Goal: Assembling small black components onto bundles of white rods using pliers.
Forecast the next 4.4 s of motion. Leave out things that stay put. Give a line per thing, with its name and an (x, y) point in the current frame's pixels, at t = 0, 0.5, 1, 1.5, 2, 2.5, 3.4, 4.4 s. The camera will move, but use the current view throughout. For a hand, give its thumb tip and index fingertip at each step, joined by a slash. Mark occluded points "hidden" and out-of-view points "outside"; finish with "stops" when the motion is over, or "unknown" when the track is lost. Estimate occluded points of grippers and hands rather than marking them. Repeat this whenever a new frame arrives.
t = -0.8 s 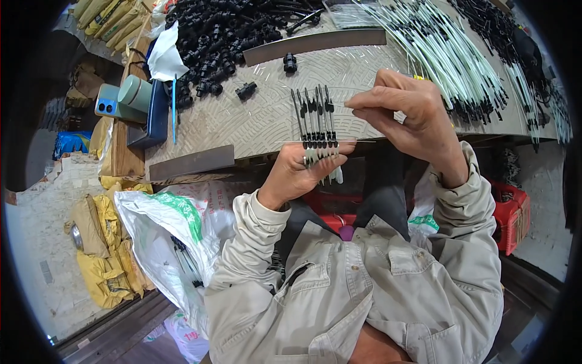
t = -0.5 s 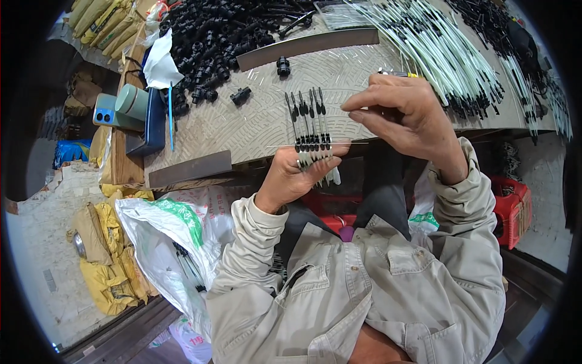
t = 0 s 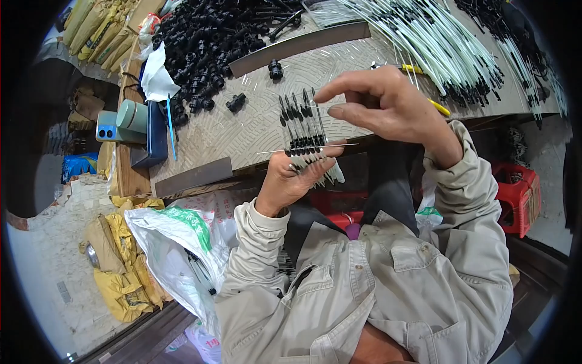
thin metal wire: hidden (331, 113) hidden hidden hidden hidden (317, 117) (317, 115)
left hand: (333, 164)/(339, 150) (334, 167)/(342, 158) (328, 168)/(325, 136) (326, 166)/(317, 125) (327, 167)/(318, 126) (330, 166)/(333, 140) (321, 163)/(328, 145) (325, 162)/(332, 149)
right hand: (341, 109)/(330, 104) (348, 105)/(341, 100) (337, 120)/(325, 113) (336, 140)/(325, 127) (340, 132)/(350, 122) (332, 129)/(341, 117) (336, 122)/(341, 113) (338, 117)/(340, 109)

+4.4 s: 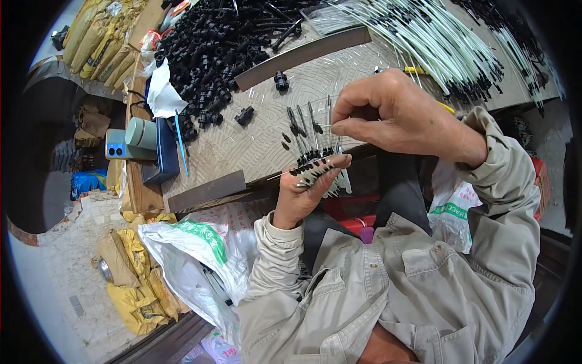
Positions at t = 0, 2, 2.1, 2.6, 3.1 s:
thin metal wire: (326, 126) (304, 140) (304, 139) stops
left hand: (336, 170)/(342, 157) (339, 179)/(345, 167) (338, 179)/(344, 167) (340, 182)/(345, 169) (334, 183)/(338, 172)
right hand: (346, 126)/(348, 118) (321, 147)/(322, 138) (320, 145)/(323, 137) (318, 135)/(313, 124) (307, 143)/(299, 132)

